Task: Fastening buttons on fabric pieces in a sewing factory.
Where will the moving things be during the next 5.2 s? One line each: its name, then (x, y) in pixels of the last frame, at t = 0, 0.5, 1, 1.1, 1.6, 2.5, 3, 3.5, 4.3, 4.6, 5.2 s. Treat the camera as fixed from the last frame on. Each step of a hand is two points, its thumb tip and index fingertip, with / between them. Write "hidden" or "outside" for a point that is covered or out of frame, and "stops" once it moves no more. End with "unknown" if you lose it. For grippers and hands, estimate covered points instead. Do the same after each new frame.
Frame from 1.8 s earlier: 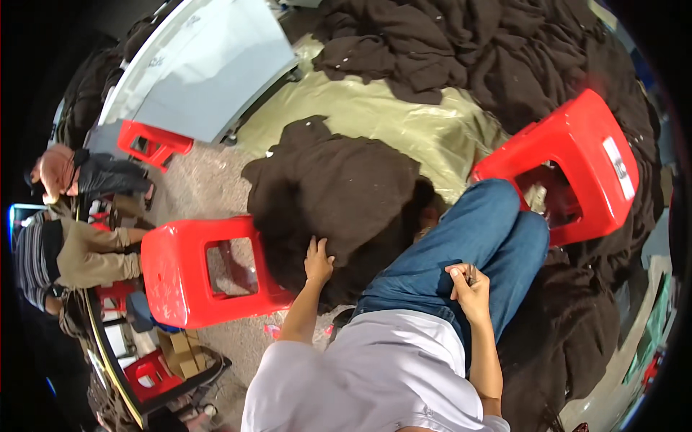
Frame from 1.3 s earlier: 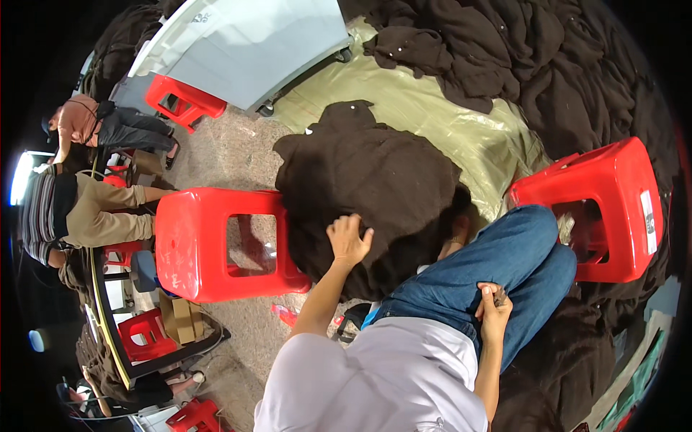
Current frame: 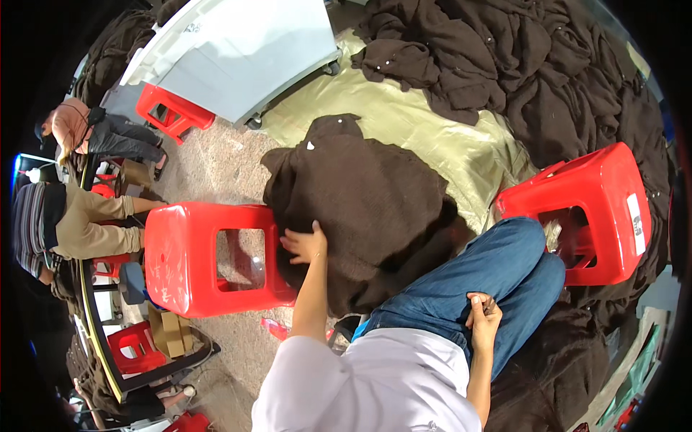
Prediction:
dark brown buttoned knit cardigan: (362, 211) (376, 232) (410, 226) (406, 224) (371, 207) (441, 241) (485, 277) (527, 113) (547, 288) stops
small metal thread snips: (489, 306) hidden hidden hidden hidden hidden hidden hidden hidden hidden (529, 363)
left hand: (321, 223)/(292, 231) (375, 213)/(381, 209) (370, 202)/(365, 194) (356, 203)/(348, 206) (464, 231)/(448, 235) (409, 219)/(429, 205) (437, 208)/(459, 211) (345, 10)/outside (460, 261)/(483, 248) (456, 260)/(464, 247) (471, 272)/(477, 252)
right hand: (476, 296)/(470, 298) (433, 296)/(452, 261) (492, 239)/(489, 238) (505, 259)/(502, 249) (492, 249)/(507, 222) (452, 313)/(456, 301) (560, 372)/(562, 359) unknown

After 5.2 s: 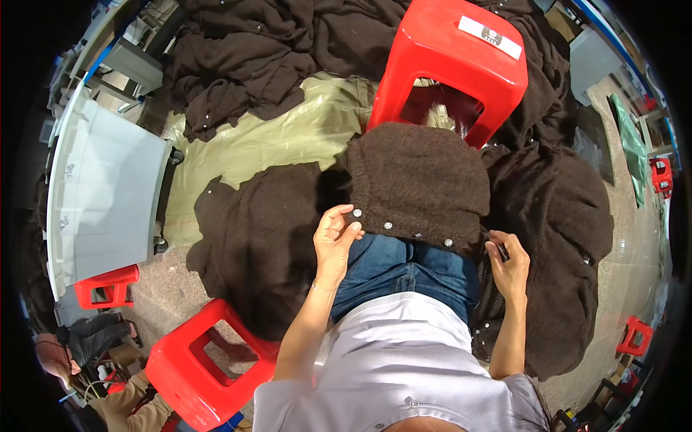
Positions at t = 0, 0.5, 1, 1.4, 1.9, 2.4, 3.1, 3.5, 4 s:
small metal thread snips: (497, 244) (421, 256) (419, 227) (435, 241) (431, 239) (437, 226) (442, 226) (438, 226) (453, 232)
left hand: (361, 224)/(351, 205) (352, 224)/(349, 211) (349, 222)/(345, 212) (387, 241)/(376, 229) (382, 240)/(367, 226) (365, 233)/(363, 234) (409, 249)/(411, 236) (409, 248)/(405, 239) (393, 234)/(392, 229)
right hand: (490, 245)/(493, 235) (413, 255)/(409, 238) (412, 228)/(408, 212) (419, 242)/(419, 241) (417, 242)/(415, 229) (428, 227)/(429, 214) (427, 227)/(440, 245) (420, 229)/(428, 244) (441, 233)/(437, 239)

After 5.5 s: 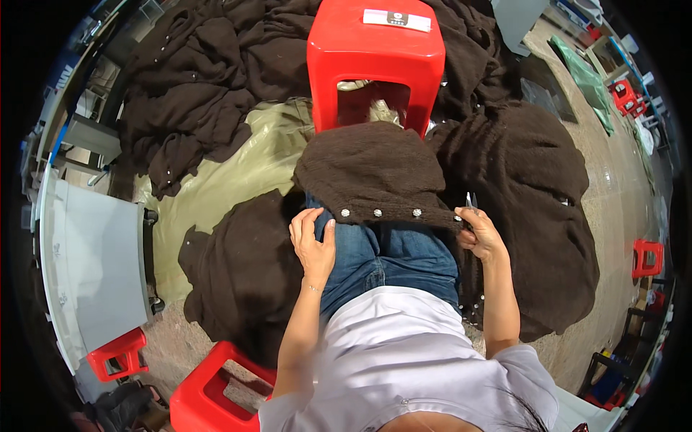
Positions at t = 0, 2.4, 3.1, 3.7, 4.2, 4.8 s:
dark brown buttoned knit cardigan: (373, 175) (662, 182) (481, 194) stops
dark brown buttoned knit cardigan: (243, 270) (243, 270) (243, 270) (241, 282) (262, 280) (247, 286)
small metal thread snips: (471, 203) hidden (432, 245) (355, 247) (367, 236) (363, 237)
left hand: (330, 224)/(320, 210) (570, 71)/(593, 82) (296, 236)/(288, 228) (276, 275)/(267, 263) (238, 306)/(229, 312) (266, 293)/(266, 298)

